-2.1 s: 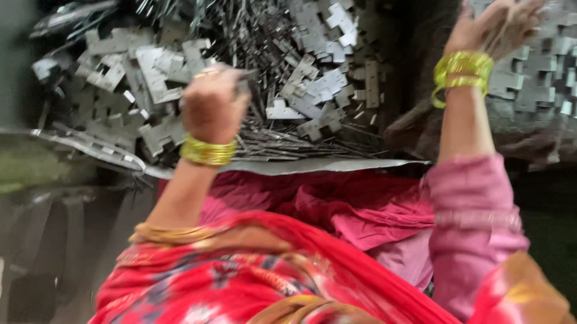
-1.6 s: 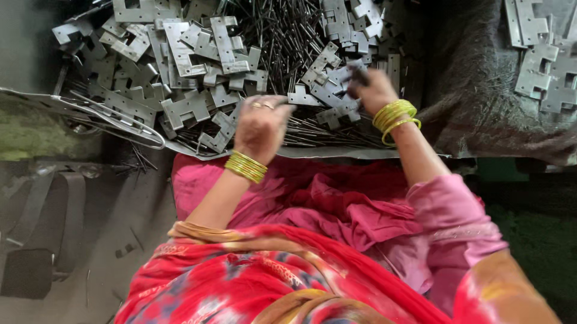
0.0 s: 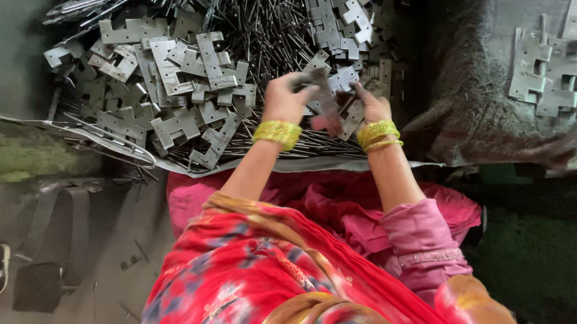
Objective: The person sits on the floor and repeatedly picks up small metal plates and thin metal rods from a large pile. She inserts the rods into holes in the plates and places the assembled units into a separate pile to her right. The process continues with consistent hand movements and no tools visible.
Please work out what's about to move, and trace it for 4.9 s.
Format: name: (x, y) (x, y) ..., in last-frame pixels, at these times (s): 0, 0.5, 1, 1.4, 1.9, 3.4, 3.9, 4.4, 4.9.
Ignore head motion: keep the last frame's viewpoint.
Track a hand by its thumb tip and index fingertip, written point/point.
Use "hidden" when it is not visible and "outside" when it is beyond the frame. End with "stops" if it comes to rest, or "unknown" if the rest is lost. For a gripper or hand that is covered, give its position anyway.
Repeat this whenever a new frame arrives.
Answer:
notched metal hinge plate: (353, 115) (333, 119) (337, 85) hidden hidden hidden hidden hidden hidden
notched metal hinge plate: (325, 101) (322, 122) (333, 83) hidden hidden hidden hidden hidden hidden
notched metal hinge plate: (215, 60) (215, 60) (215, 60) (219, 41) (344, 75) (326, 117) (309, 121) outside hidden
notched metal hinge plate: hidden hidden (319, 105) (319, 105) (319, 105) (314, 133) (306, 119) (576, 22) hidden
notched metal hinge plate: hidden hidden hidden hidden (212, 73) (212, 73) (212, 73) (225, 63) (290, 82)
left hand: (317, 87)/(313, 78) (321, 131)/(315, 124) (245, 87)/(243, 81) (227, 71)/(221, 54) (291, 115)/(284, 105) (308, 138)/(300, 120) (265, 98)/(264, 96) (218, 96)/(214, 81) (263, 104)/(262, 93)
right hand: (364, 76)/(353, 82) (334, 98)/(329, 95) (348, 96)/(350, 91) outside (334, 84)/(330, 84) (316, 110)/(314, 107) (326, 128)/(324, 117) (548, 15)/outside (457, 7)/(464, 2)

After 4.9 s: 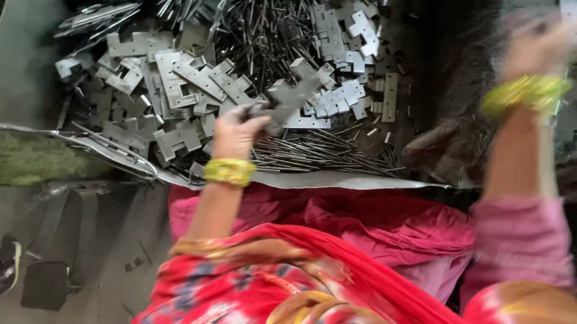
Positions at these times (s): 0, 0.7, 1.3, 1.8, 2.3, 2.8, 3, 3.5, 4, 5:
notched metal hinge plate: (290, 101) (326, 109) (355, 115) (351, 130) (332, 132) (404, 60) (511, 33) hidden hidden hidden
notched metal hinge plate: (308, 121) (308, 121) (288, 135) (330, 126) (322, 135) (397, 61) (503, 34) hidden hidden hidden
notched metal hinge plate: (230, 83) (230, 83) (230, 83) (230, 83) (230, 83) (230, 83) (238, 74) (347, 116) (353, 122) (362, 132)
notched metal hinge plate: hidden hidden hidden hidden (316, 86) (316, 86) (316, 86) (316, 86) (316, 86) (308, 104)
thin metal rod: hidden hidden (340, 102) (344, 121) (321, 120) hidden hidden hidden hidden hidden
left hand: (264, 119)/(263, 107) (280, 124)/(279, 119) (278, 129)/(275, 121) (336, 103)/(340, 91) (319, 143)/(317, 133) (269, 100)/(266, 95) (271, 99)/(268, 94) (344, 75)/(341, 74) (297, 102)/(293, 101) (296, 105)/(295, 100)
right hand: (464, 26)/(472, 20) (343, 130)/(340, 127) (348, 111)/(347, 102) (370, 100)/(348, 98) (333, 110)/(334, 102) (417, 81)/(415, 73) (503, 38)/(533, 40) (369, 93)/(370, 76) (332, 138)/(330, 132) (364, 104)/(360, 102)

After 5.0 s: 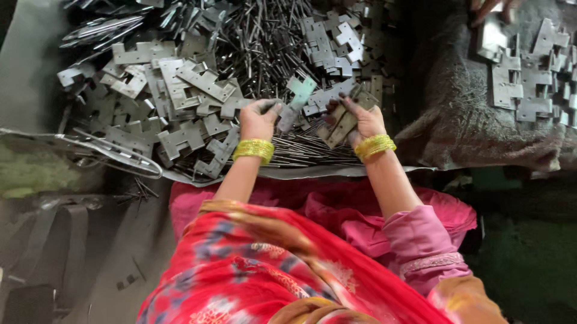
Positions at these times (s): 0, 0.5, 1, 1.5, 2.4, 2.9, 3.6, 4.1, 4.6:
notched metal hinge plate: (348, 119) (318, 130) (409, 43) hidden hidden hidden hidden hidden hidden
notched metal hinge plate: (296, 101) (319, 122) (404, 42) hidden hidden hidden hidden hidden hidden
notched metal hinge plate: (206, 82) (206, 82) (197, 79) (325, 92) (399, 97) (372, 106) (323, 115) (335, 100) hidden
notched metal hinge plate: hidden hidden hidden hidden hidden (327, 89) (315, 119) (330, 100) hidden
notched metal hinge plate: hidden hidden hidden (238, 98) (238, 98) (238, 98) (238, 98) (233, 92) (227, 86)
thin metal rod: (343, 117) (323, 111) hidden hidden hidden hidden hidden hidden hidden
thin metal rod: hidden hidden hidden hidden (391, 107) (360, 118) (314, 109) hidden hidden
left hand: (284, 103)/(283, 98) (317, 132)/(315, 127) (250, 112)/(237, 98) (314, 83)/(318, 76) (319, 96)/(320, 94) (321, 78)/(319, 72) (313, 129)/(313, 128) (278, 102)/(269, 96) (231, 97)/(231, 98)
right hand: (350, 99)/(346, 98) (334, 100)/(333, 94) (407, 65)/(422, 55) (348, 102)/(345, 68) (390, 88)/(382, 94) (360, 99)/(358, 92) (327, 98)/(335, 91) (353, 111)/(351, 103) (421, 21)/(442, 4)

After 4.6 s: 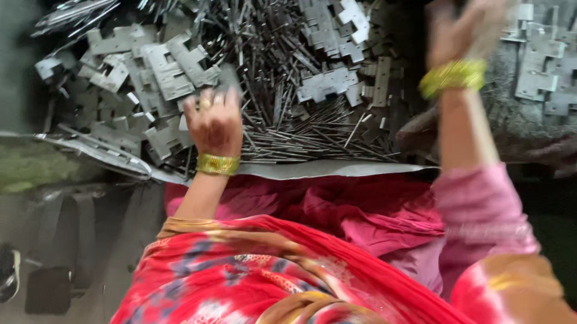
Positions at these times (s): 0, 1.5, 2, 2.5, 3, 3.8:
notched metal hinge plate: (225, 83) (376, 113) (375, 104) (299, 151) (472, 74) hidden
notched metal hinge plate: hidden hidden (361, 109) (296, 155) (465, 75) hidden
notched metal hinge plate: hidden hidden hidden hidden (239, 105) (301, 97)
left hand: (229, 95)/(230, 95) (318, 108)/(322, 96) (367, 101)/(364, 76) (288, 154)/(291, 140) (246, 120)/(229, 96) (277, 107)/(276, 101)
right hand: (443, 7)/outside (374, 98)/(370, 98) (394, 91)/(363, 87) (314, 150)/(314, 133) (473, 91)/(487, 84) outside

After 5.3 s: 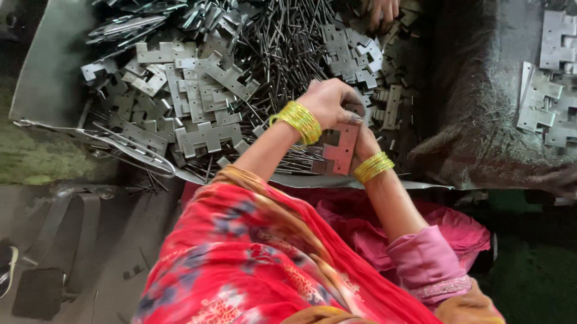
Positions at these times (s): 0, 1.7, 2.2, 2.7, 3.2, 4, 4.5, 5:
notched metal hinge plate: hidden (355, 102) (353, 111) (351, 117) (373, 127) (326, 154) (492, 43) hidden
notched metal hinge plate: hidden hidden (363, 106) (349, 107) (332, 108) (321, 153) (482, 46) hidden
notched metal hinge plate: hidden hidden hidden hidden hidden hidden (265, 138) (340, 113)
left hand: (357, 122)/(360, 107) (354, 71)/(349, 68) (320, 114)/(315, 112) (336, 118)/(326, 106) (320, 109)/(317, 102) (305, 141)/(304, 131) (283, 110)/(270, 111) (340, 95)/(326, 74)
right hand: (355, 109)/(335, 114) (368, 113)/(368, 92) (362, 144)/(367, 140) (351, 139)/(349, 136) (378, 108)/(372, 104) (335, 161)/(333, 154) (487, 51)/(510, 49) (342, 126)/(338, 100)

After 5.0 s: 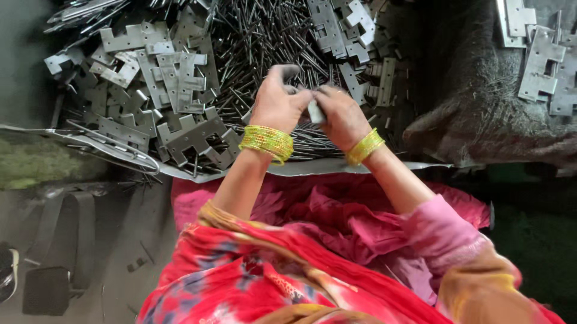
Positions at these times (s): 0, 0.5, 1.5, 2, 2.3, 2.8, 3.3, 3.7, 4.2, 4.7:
notched metal hinge plate: (314, 108) (320, 117) (329, 131) (290, 151) (307, 106) hidden hidden hidden hidden hidden
notched metal hinge plate: (352, 83) (352, 83) (310, 108) (282, 156) (302, 106) hidden hidden hidden hidden hidden
notched metal hinge plate: hidden hidden hidden hidden hidden hidden hidden (359, 100) (401, 123) (360, 124)
thin metal rod: hidden hidden hidden hidden hidden hidden hidden hidden (397, 119) (355, 118)
left hand: (310, 91)/(295, 67) (288, 102)/(287, 100) (297, 107)/(293, 98) (274, 152)/(275, 143) (212, 96)/(189, 91) (221, 72)/(223, 82) (240, 115)/(244, 105) (327, 103)/(323, 100) (323, 110)/(315, 103) (321, 101)/(321, 95)
right hand: (318, 121)/(312, 94) (336, 136)/(335, 132) (349, 111)/(333, 106) (301, 127)/(305, 104) (321, 120)/(323, 110) (436, 18)/(458, 11) (323, 121)/(312, 108) (355, 83)/(356, 81) (405, 102)/(397, 96) (373, 99)/(361, 99)

